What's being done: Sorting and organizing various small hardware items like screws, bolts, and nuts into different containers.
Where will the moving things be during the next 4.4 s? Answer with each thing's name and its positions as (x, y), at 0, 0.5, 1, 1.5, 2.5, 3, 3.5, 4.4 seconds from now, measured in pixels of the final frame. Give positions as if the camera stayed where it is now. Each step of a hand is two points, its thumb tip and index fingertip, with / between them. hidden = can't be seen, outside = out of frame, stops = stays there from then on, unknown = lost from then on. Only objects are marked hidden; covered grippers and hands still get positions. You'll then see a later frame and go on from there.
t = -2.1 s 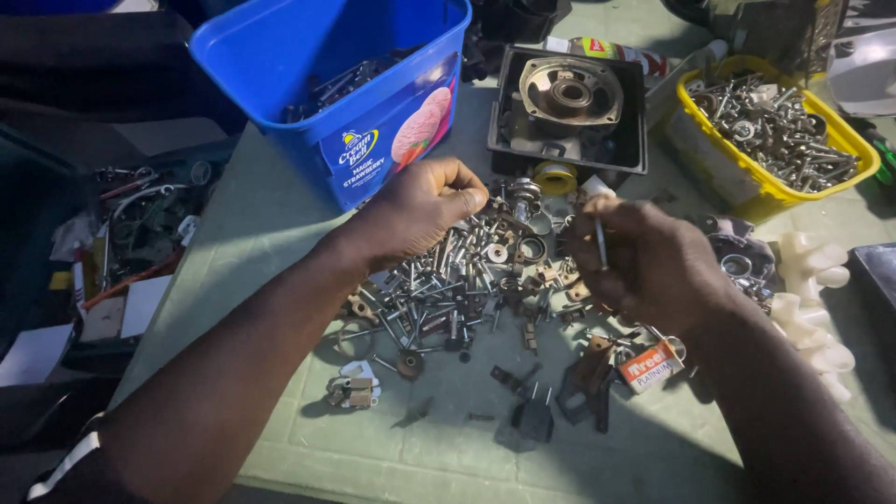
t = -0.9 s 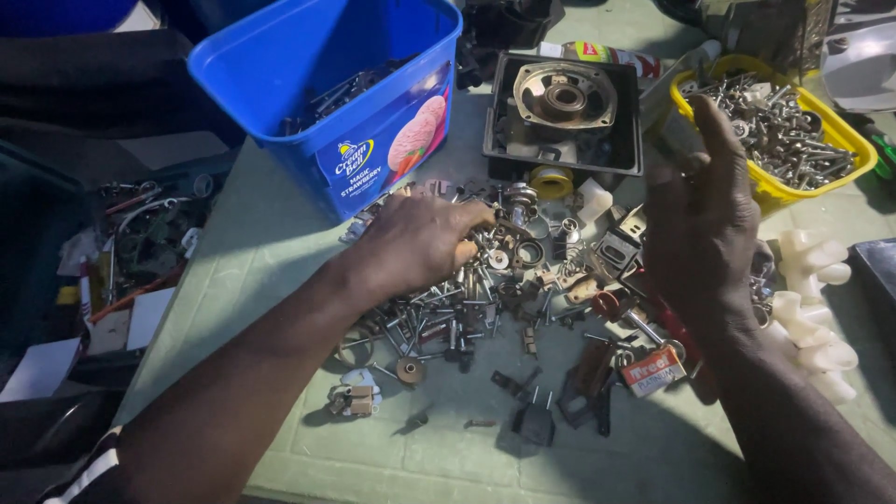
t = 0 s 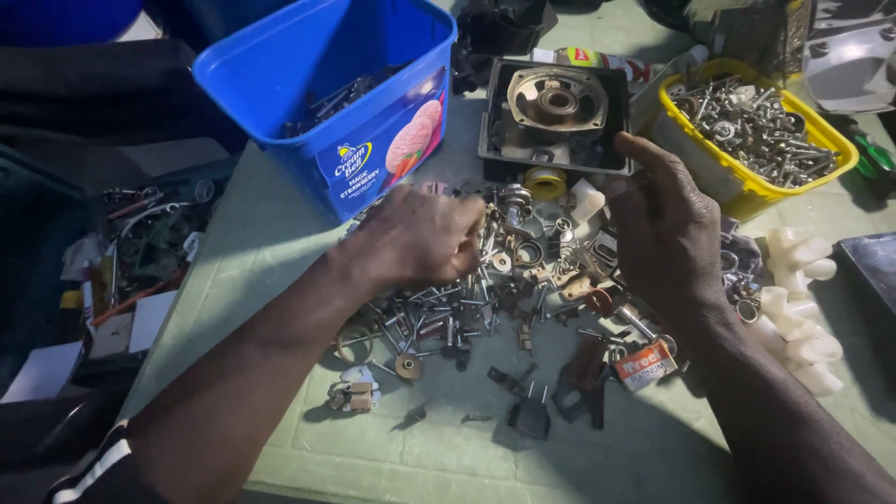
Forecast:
left hand: (470, 238)/(466, 226) (331, 33)/(315, 43) (259, 15)/(270, 57) (240, 15)/(259, 43) (432, 210)/(441, 206) (440, 227)/(445, 221) (408, 236)/(435, 231) (444, 225)/(459, 215)
right hand: (611, 181)/(620, 142) (597, 186)/(593, 163) outside (421, 143)/(438, 152) (678, 256)/(669, 238) (792, 330)/(784, 328) (468, 283)/(467, 291) (513, 240)/(498, 211)

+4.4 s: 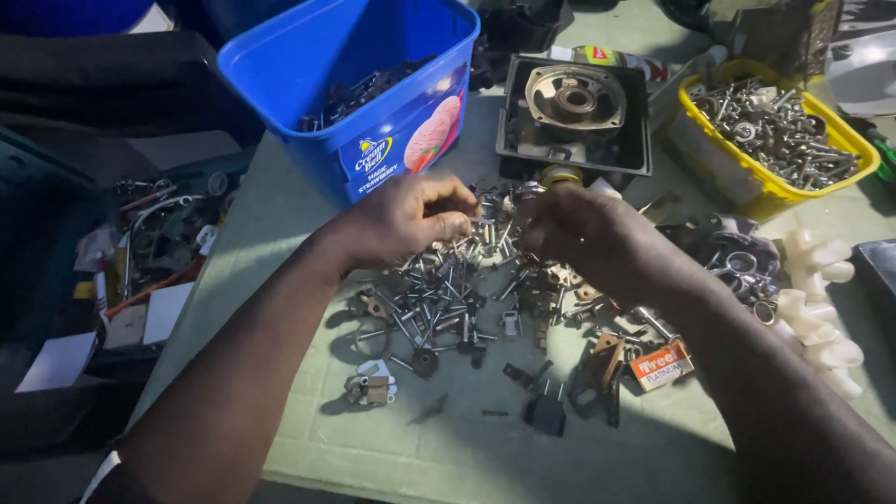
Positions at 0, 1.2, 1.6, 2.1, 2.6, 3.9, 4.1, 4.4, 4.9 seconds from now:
handful of dark bolts and screws: hidden (441, 209) (440, 206) (443, 208) (440, 208) (448, 211) (448, 214) (455, 229) (442, 217)
left hand: (464, 225)/(478, 216) (462, 177)/(476, 162) (444, 182)/(464, 160) (444, 178)/(468, 163) (456, 200)/(462, 167) (466, 164)/(473, 178) (473, 176)/(473, 184) (487, 204)/(503, 198) (469, 174)/(479, 168)
right hand: (533, 242)/(518, 212) (545, 221)/(534, 201) (516, 290)/(515, 282) (526, 290)/(530, 290) (524, 267)/(529, 265) (524, 282)/(527, 281) (510, 269)/(517, 268) (499, 234)/(503, 222) (484, 276)/(457, 257)

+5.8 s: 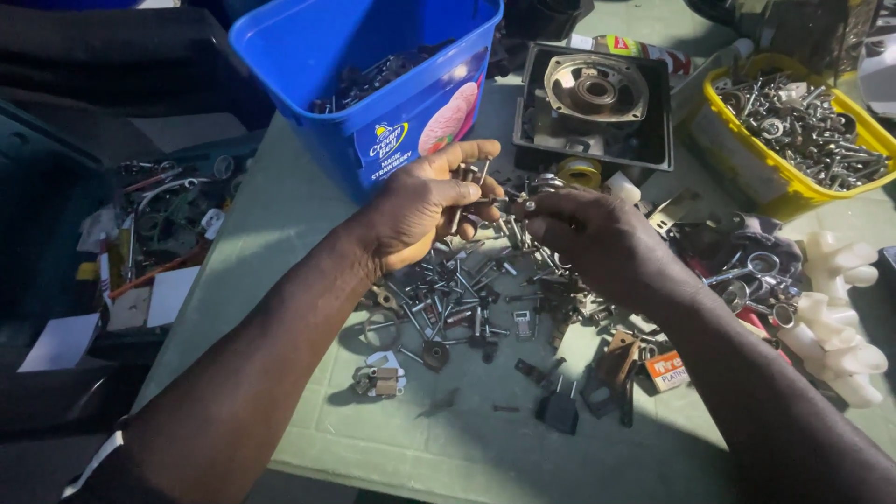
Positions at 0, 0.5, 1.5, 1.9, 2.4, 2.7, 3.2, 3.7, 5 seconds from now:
handful of dark bolts and screws: (463, 199) (498, 196) (453, 207) (466, 210) (483, 225) (485, 222) (497, 228) (477, 209) (489, 214)
left hand: (477, 194)/(495, 152) (507, 212)/(523, 175) (481, 170)/(486, 169) (472, 142)/(503, 186) (517, 186)/(510, 203) (509, 176)/(507, 197) (517, 191)/(526, 199) (493, 200)/(511, 175) (506, 193)/(523, 178)
right hand: (531, 232)/(526, 216) (508, 230)/(520, 209) (506, 274)/(512, 262) (527, 239)/(518, 222) (517, 226)/(521, 204) (530, 203)/(530, 192) (519, 196)/(530, 181) (540, 255)/(551, 253) (524, 218)/(525, 219)

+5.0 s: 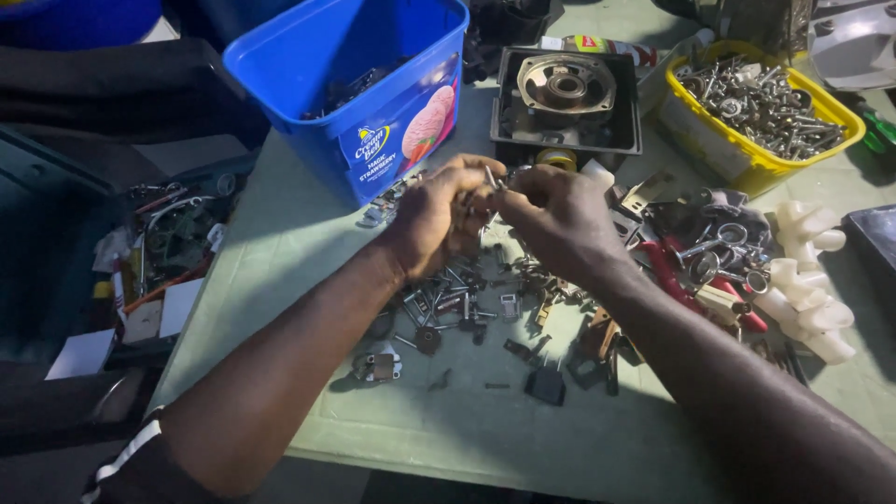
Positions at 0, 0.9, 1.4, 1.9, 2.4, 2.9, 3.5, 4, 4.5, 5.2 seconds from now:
handful of dark bolts and screws: (470, 204) (448, 193) (440, 189) (442, 194) (472, 218) (454, 193) hidden hidden hidden hidden
left hand: (484, 183)/(500, 169) (455, 147)/(457, 156) (455, 152)/(455, 157) (448, 134)/(461, 159) (489, 161)/(493, 190) (472, 158)/(469, 168) (487, 182)/(490, 181) (387, 44)/(383, 57) (458, 193)/(446, 188) (452, 201)/(464, 188)
right hand: (501, 204)/(504, 206) (462, 265)/(474, 259) (484, 259)/(495, 262) (487, 276)/(499, 269) (494, 205)/(502, 194) (484, 244)/(491, 240) (519, 172)/(508, 161) (522, 185)/(508, 167) (522, 194)/(516, 176) (524, 198)/(514, 186)

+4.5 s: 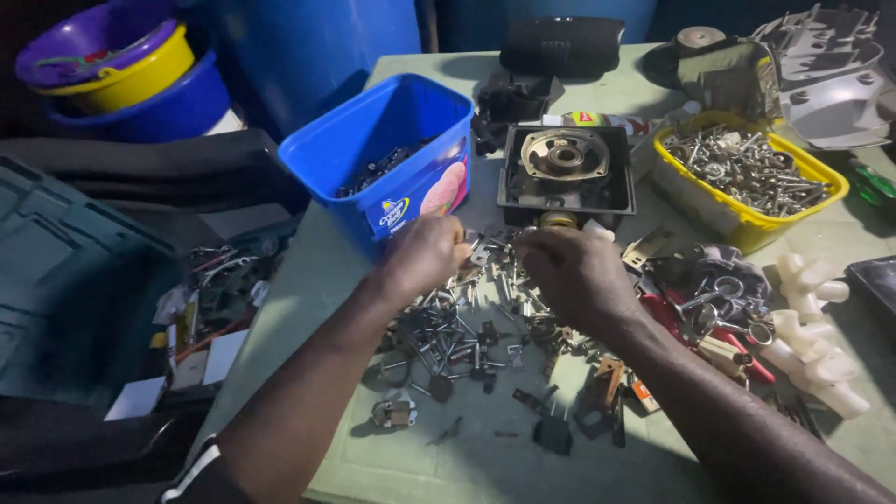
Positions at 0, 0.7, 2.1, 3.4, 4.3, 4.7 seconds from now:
handful of silver bolts: hidden hidden (493, 243) hidden (471, 231) (458, 243)
left hand: (468, 252)/(458, 247) (462, 259)/(473, 247) (498, 241)/(511, 210) (480, 229)/(475, 234) (472, 231)/(483, 236) (476, 214)/(487, 225)
right hand: (521, 253)/(516, 237) (523, 257)/(515, 246) (493, 273)/(501, 243) (547, 232)/(535, 220) (531, 255)/(523, 245) (527, 258)/(524, 245)

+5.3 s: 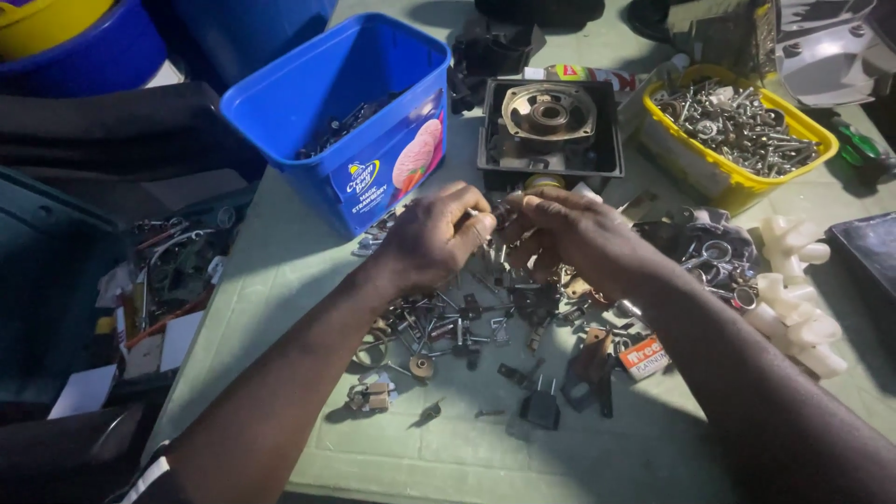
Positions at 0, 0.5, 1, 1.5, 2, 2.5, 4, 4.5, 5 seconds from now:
handful of silver bolts: (435, 217) (433, 219) (435, 213) (452, 222) (438, 211) (437, 208) (442, 212) stops
left hand: (489, 217)/(489, 220) (460, 187)/(467, 185) (453, 173)/(459, 198) (452, 160)/(486, 203) (449, 166)/(461, 179) (438, 151)/(462, 180) (413, 139)/(465, 179) (419, 143)/(468, 183) (424, 144)/(467, 183)
right hand: (520, 200)/(506, 212) (495, 261)/(509, 255) (480, 275)/(505, 266) (499, 228)/(500, 230) (539, 230)/(535, 224) (507, 275)/(522, 270) (515, 275)/(513, 273) (504, 244)/(500, 232) (493, 254)/(488, 254)

